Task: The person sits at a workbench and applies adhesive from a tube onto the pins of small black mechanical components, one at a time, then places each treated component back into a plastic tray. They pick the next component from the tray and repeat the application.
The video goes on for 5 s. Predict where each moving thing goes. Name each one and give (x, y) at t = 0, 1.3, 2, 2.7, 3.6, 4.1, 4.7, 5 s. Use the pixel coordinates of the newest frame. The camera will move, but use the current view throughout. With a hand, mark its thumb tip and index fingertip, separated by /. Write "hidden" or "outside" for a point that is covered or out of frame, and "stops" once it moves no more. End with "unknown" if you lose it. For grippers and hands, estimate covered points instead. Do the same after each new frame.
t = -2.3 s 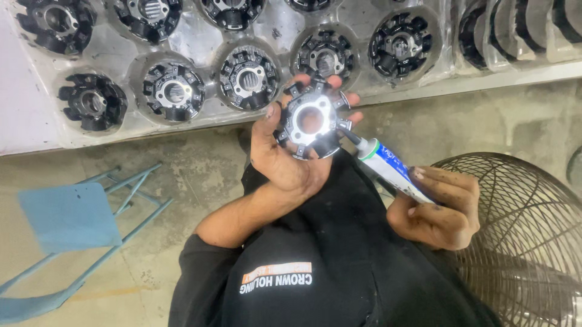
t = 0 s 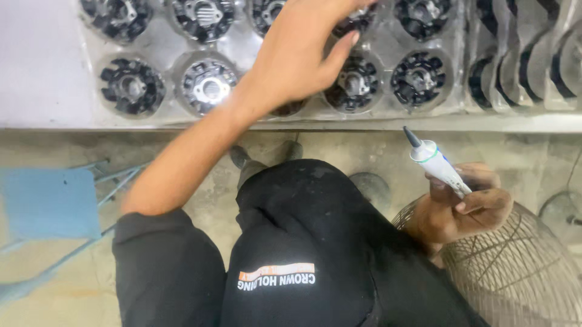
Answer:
blue and white adhesive tube: (438, 166) (4, 131) outside outside outside outside outside outside
left hand: (350, 35)/outside (84, 203)/(79, 199) outside outside outside outside outside outside
right hand: (440, 174)/(468, 198) (4, 139)/(34, 125) outside outside outside outside outside outside

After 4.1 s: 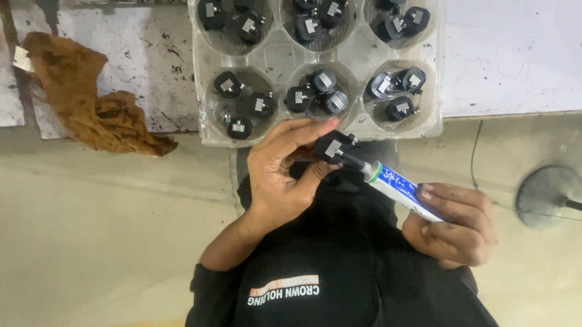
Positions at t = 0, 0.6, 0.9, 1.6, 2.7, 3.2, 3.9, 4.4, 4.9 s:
blue and white adhesive tube: (397, 188) (399, 186) (399, 186) (407, 187) (494, 185) (469, 178) (465, 161) (443, 174) (400, 186)
small black component with pins: (333, 147) (334, 142) (332, 140) (348, 158) (288, 27) hidden hidden hidden hidden
small black component with pins: (336, 102) (336, 102) (336, 102) (336, 102) (336, 102) (336, 102) (332, 106) (349, 134) (330, 144)
left hand: (329, 161)/(331, 122) (336, 159)/(333, 117) (337, 158)/(331, 117) (341, 173)/(348, 140) (292, 55)/(280, 22) (321, 24)/(323, 3) (319, 133)/(330, 96) (342, 153)/(341, 124) (335, 155)/(328, 123)
right hand: (439, 204)/(438, 225) (419, 192)/(438, 221) (417, 193)/(440, 221) (417, 200)/(444, 222) (502, 207)/(543, 207) (472, 183)/(497, 215) (468, 165)/(494, 198) (449, 176)/(483, 198) (443, 208)/(442, 208)

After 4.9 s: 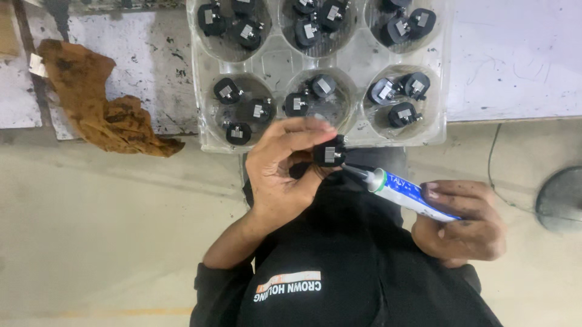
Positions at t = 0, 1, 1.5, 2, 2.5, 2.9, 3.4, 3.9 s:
blue and white adhesive tube: (404, 193) (397, 190) (397, 192) (405, 196) (403, 196) (436, 199) (451, 197) (452, 195)
small black component with pins: (329, 153) (329, 148) (329, 148) (345, 167) (340, 166) (326, 141) (335, 122) (334, 121)
left hand: (335, 162)/(327, 131) (332, 160)/(331, 123) (335, 161)/(328, 125) (338, 183)/(347, 149) (328, 180)/(340, 153) (330, 154)/(326, 123) (323, 136)/(341, 105) (337, 91)/(330, 68)
right hand: (447, 219)/(447, 218) (418, 191)/(436, 227) (421, 196)/(442, 230) (418, 200)/(441, 230) (428, 199)/(447, 234) (459, 206)/(476, 231) (469, 203)/(489, 230) (470, 195)/(486, 229)

